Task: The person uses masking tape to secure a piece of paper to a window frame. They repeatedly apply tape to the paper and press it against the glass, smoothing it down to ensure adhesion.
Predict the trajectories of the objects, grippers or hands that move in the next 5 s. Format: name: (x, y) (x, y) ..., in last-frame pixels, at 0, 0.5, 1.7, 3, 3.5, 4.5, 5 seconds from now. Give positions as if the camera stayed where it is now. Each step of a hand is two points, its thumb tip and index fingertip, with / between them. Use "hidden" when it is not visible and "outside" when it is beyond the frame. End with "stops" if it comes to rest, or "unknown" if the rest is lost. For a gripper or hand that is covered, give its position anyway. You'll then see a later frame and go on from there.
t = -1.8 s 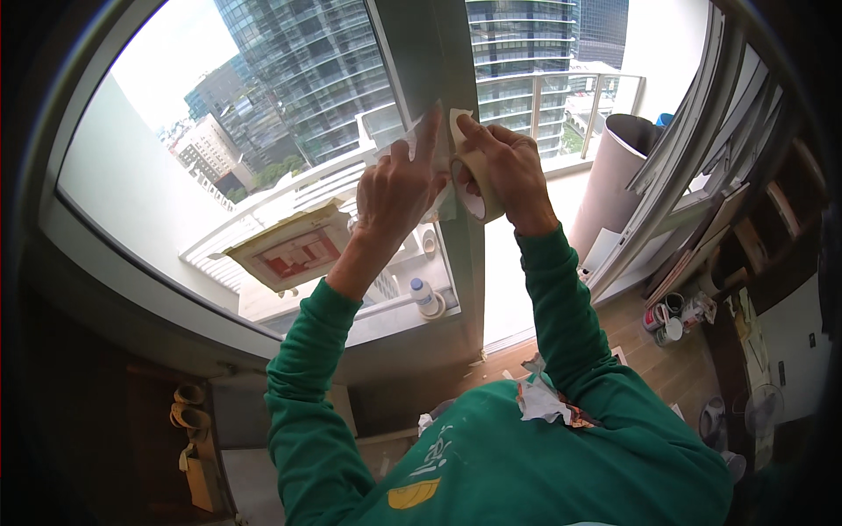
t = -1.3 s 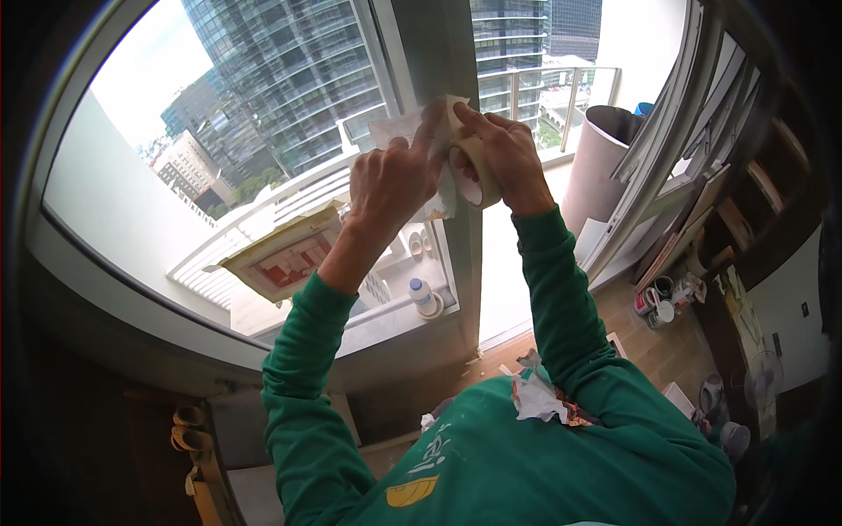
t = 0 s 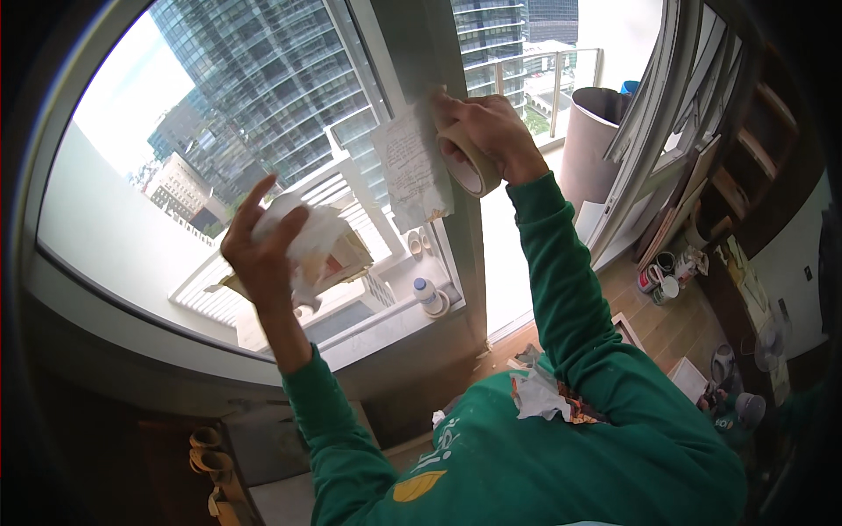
masking tape roll: (468, 160) (463, 159) (480, 240) (502, 284) (481, 249) (476, 235) (476, 239)
white paper sheet with printed text: (413, 168) (432, 178) (440, 174) (440, 176) (440, 182) (438, 175) (429, 165)
crumpled translucent white sheet: (305, 243) (404, 134) hidden hidden hidden (380, 121) hidden
left hand: (299, 212)/(267, 174) (403, 153)/(449, 115) (411, 175)/(421, 91) (430, 165)/(427, 84) (424, 167)/(424, 82) (419, 165)/(422, 86) (427, 161)/(432, 94)
right hand: (443, 115)/(441, 121) (432, 105)/(436, 121) (484, 219)/(488, 208) (501, 245)/(495, 254) (484, 217)/(480, 225) (472, 204)/(471, 211) (467, 202)/(465, 205)

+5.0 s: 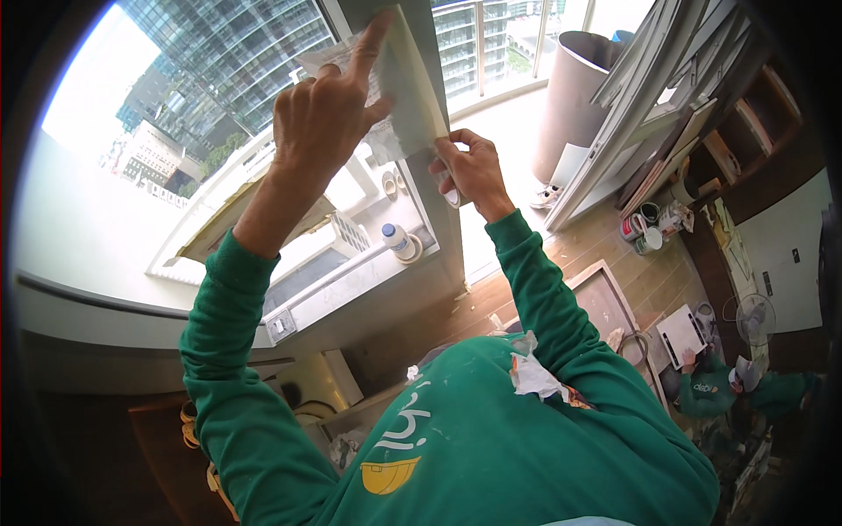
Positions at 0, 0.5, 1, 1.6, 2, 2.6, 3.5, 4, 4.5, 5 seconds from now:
masking tape roll: (450, 181) (466, 199) (458, 189) hidden hidden hidden hidden hidden hidden hidden
white paper sheet with printed text: (392, 99) (377, 87) (415, 115) (389, 234) (445, 275) (445, 298) (499, 269) (530, 231) (614, 204) (680, 237)
colorful orange printed sheet: (555, 387) (555, 387) (555, 387) (555, 387) (555, 387) (555, 387) (555, 387) (654, 359) (687, 298) (599, 251)
crumpled translucent white sheet: hidden hidden hidden hidden hidden (422, 328) hidden hidden (641, 301) (527, 216)
left hand: (391, 95)/(394, 18) (434, 149)/(451, 130) (413, 63)/(409, 58) (469, 223)/(476, 220) (469, 241)/(481, 235) (438, 266)/(440, 262) (518, 340)/(534, 311) (619, 372)/(645, 366) (659, 302)/(668, 294) (531, 183)/(538, 173)
right hand: (441, 140)/(439, 144) (458, 166)/(455, 173) (461, 167)/(456, 174) (492, 232)/(483, 226) (495, 241)/(495, 241) (469, 220)/(465, 215) (513, 236)/(517, 240) (550, 201)/(549, 205) (647, 200)/(644, 206) (691, 240)/(688, 245)

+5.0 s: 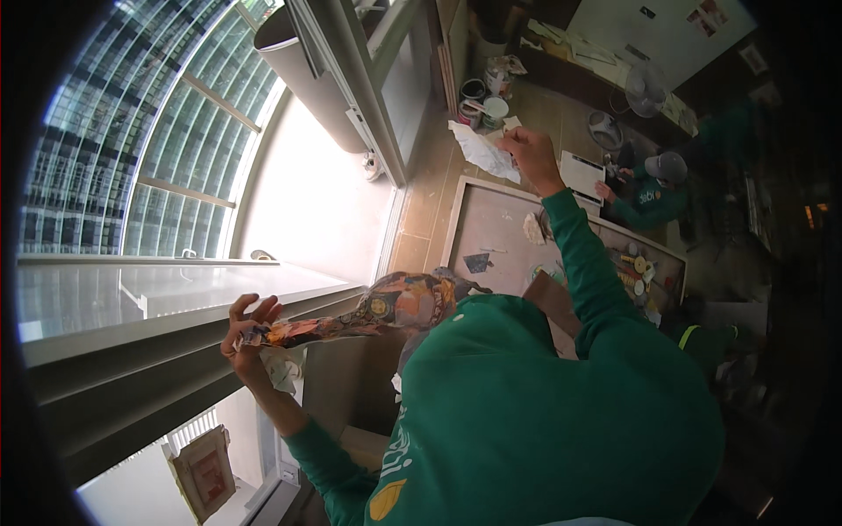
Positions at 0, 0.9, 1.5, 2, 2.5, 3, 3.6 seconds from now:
masking tape roll: hidden (296, 126) outside (347, 15) outside outside hidden
white paper sheet with printed text: (484, 149) (335, 287) (299, 42) hidden hidden hidden hidden
colorful orange printed sheet: (375, 310) (146, 318) (133, 78) hidden hidden hidden hidden
left hand: (262, 335)/(258, 320) (273, 221)/(257, 199) (227, 10)/(227, 15) unknown
right hand: (500, 142)/(502, 146) (301, 219)/(292, 208) outside (322, 36)/(310, 15) outside outside unknown

